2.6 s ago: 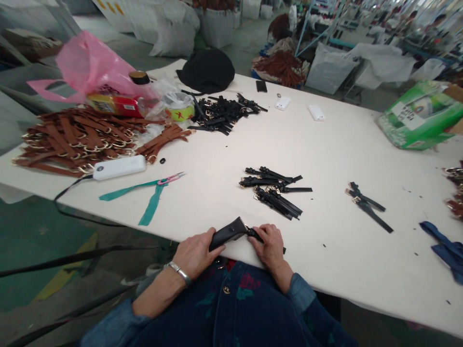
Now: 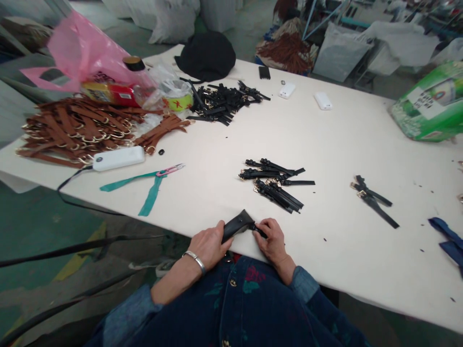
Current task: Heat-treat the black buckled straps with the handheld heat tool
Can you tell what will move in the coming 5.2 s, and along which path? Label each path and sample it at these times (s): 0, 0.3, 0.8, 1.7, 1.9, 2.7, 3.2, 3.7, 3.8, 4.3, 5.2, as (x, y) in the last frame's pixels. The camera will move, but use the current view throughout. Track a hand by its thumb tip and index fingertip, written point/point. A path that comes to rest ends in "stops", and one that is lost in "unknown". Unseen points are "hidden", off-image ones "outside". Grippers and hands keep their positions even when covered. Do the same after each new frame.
black handheld heat tool: (235, 226) (228, 230) (234, 221) (231, 226) (229, 226) (239, 237) (241, 236) (247, 230) (249, 229) (244, 233) (248, 226)
left hand: (232, 238)/(224, 232) (226, 243)/(218, 238) (232, 234)/(222, 228) (225, 239)/(219, 230) (225, 240)/(218, 233) (232, 251)/(229, 230) (235, 252)/(233, 227) (243, 245)/(241, 225) (243, 245)/(241, 225) (239, 251)/(235, 233) (245, 241)/(240, 230)
right hand: (258, 232)/(256, 226) (258, 232)/(255, 226) (258, 233)/(256, 226) (254, 230)/(250, 230) (256, 228)/(254, 229) (261, 228)/(257, 228) (262, 237)/(262, 223) (261, 235)/(262, 230) stops

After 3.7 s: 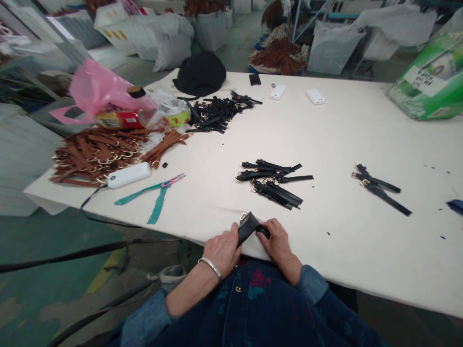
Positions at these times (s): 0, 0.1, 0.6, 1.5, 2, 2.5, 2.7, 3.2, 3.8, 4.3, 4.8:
black handheld heat tool: (245, 229) (246, 227) (241, 232) (245, 226) (227, 224) (228, 233) (236, 231) (224, 226) (224, 225) (225, 226) (224, 229)
black strap with gold buckle: (262, 229) (262, 229) (261, 229) (259, 230) (255, 227) (254, 230) (255, 230) (253, 228) (252, 227) (273, 212) (362, 198)
left hand: (241, 244)/(238, 225) (241, 244)/(238, 225) (237, 250)/(233, 233) (242, 240)/(237, 229) (224, 239)/(218, 230) (223, 248)/(219, 239) (233, 245)/(228, 234) (221, 239)/(215, 232) (220, 238)/(216, 232) (220, 239)/(216, 233) (219, 242)/(216, 235)
right hand: (260, 233)/(260, 228) (260, 233)/(261, 229) (259, 233)/(262, 230) (259, 234)/(261, 230) (262, 231)/(259, 228) (258, 236)/(256, 233) (258, 235)/(257, 234) (259, 234)/(258, 225) (247, 230)/(249, 225) (276, 218)/(276, 210) (281, 188)/(284, 180)

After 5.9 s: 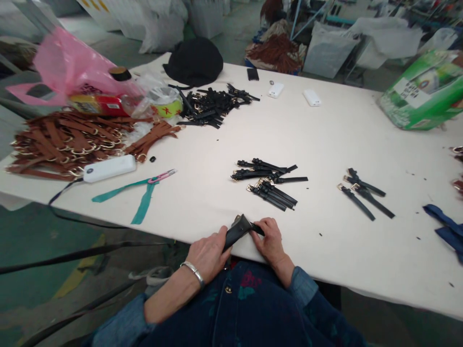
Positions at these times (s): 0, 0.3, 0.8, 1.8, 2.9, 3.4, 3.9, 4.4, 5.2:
black handheld heat tool: (235, 231) (238, 229) (228, 230) (223, 238) (243, 233) (244, 232) (231, 234) (221, 231) (226, 239)
black strap with gold buckle: (256, 228) (256, 228) (255, 228) (255, 235) (263, 236) (264, 236) (261, 235) (254, 234) (251, 237)
left hand: (231, 247)/(228, 234) (236, 242)/(232, 230) (226, 245)/(220, 234) (218, 253)/(213, 245) (238, 248)/(234, 236) (239, 247)/(234, 236) (227, 249)/(221, 240) (217, 246)/(210, 239) (220, 254)/(218, 243)
right hand: (255, 232)/(254, 225) (256, 231)/(255, 224) (256, 233)/(256, 226) (256, 239)/(251, 236) (257, 238)/(260, 224) (257, 238)/(260, 222) (258, 238)/(259, 226) (255, 238)/(255, 225) (245, 239)/(242, 230)

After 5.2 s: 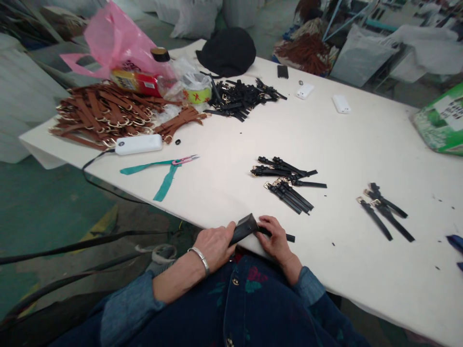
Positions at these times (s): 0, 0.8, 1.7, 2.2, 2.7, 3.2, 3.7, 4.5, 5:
black handheld heat tool: (242, 229) (244, 224) (239, 227) (237, 227) (238, 228) (235, 234) (232, 238) (241, 222) (245, 217)
black strap with gold buckle: (268, 232) (269, 230) (267, 230) (267, 230) (269, 229) (382, 216) stops
black strap with gold buckle: hidden hidden hidden hidden hidden (284, 199) (271, 199) (269, 230) (268, 230)
left hand: (237, 242)/(234, 232) (241, 237)/(235, 229) (235, 241)/(229, 233) (233, 240)/(228, 232) (233, 242)/(228, 233) (229, 247)/(224, 238) (226, 252)/(221, 245) (239, 235)/(229, 227) (242, 230)/(233, 223)
right hand: (259, 232)/(257, 224) (261, 232)/(261, 218) (266, 235)/(265, 228) (265, 235)/(265, 230) (269, 232)/(269, 225) (309, 204)/(310, 197) (272, 203)/(273, 200) (265, 230)/(264, 225) (264, 230)/(263, 225)

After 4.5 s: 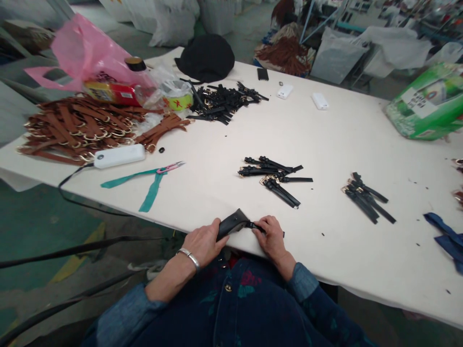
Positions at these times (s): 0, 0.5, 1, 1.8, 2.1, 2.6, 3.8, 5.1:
black handheld heat tool: (231, 224) (234, 218) (228, 223) (227, 224) (224, 225) (221, 231) (231, 219) (222, 227)
left hand: (229, 237)/(219, 230) (232, 232)/(223, 226) (226, 237)/(216, 232) (224, 239)/(215, 233) (222, 240)/(214, 235) (220, 245)/(211, 239) (228, 233)/(223, 224) (219, 243)/(214, 232)

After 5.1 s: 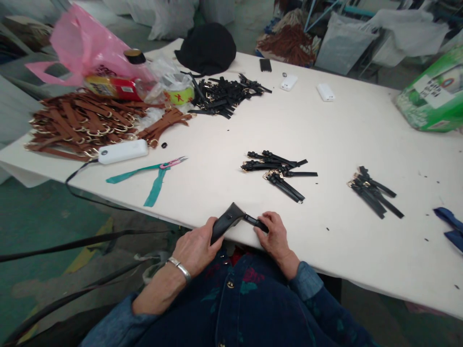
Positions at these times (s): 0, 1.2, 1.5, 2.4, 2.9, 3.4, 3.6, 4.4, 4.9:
black handheld heat tool: (226, 221) (236, 210) (230, 208) (242, 215) (242, 213) (244, 209) (224, 207) (224, 215) (224, 214)
left hand: (223, 237)/(218, 226) (232, 223)/(225, 214) (224, 222)/(219, 213) (237, 223)/(237, 213) (236, 220)/(237, 211) (237, 217)/(235, 207) (217, 217)/(217, 208) (216, 225)/(218, 216) (215, 225)/(217, 216)

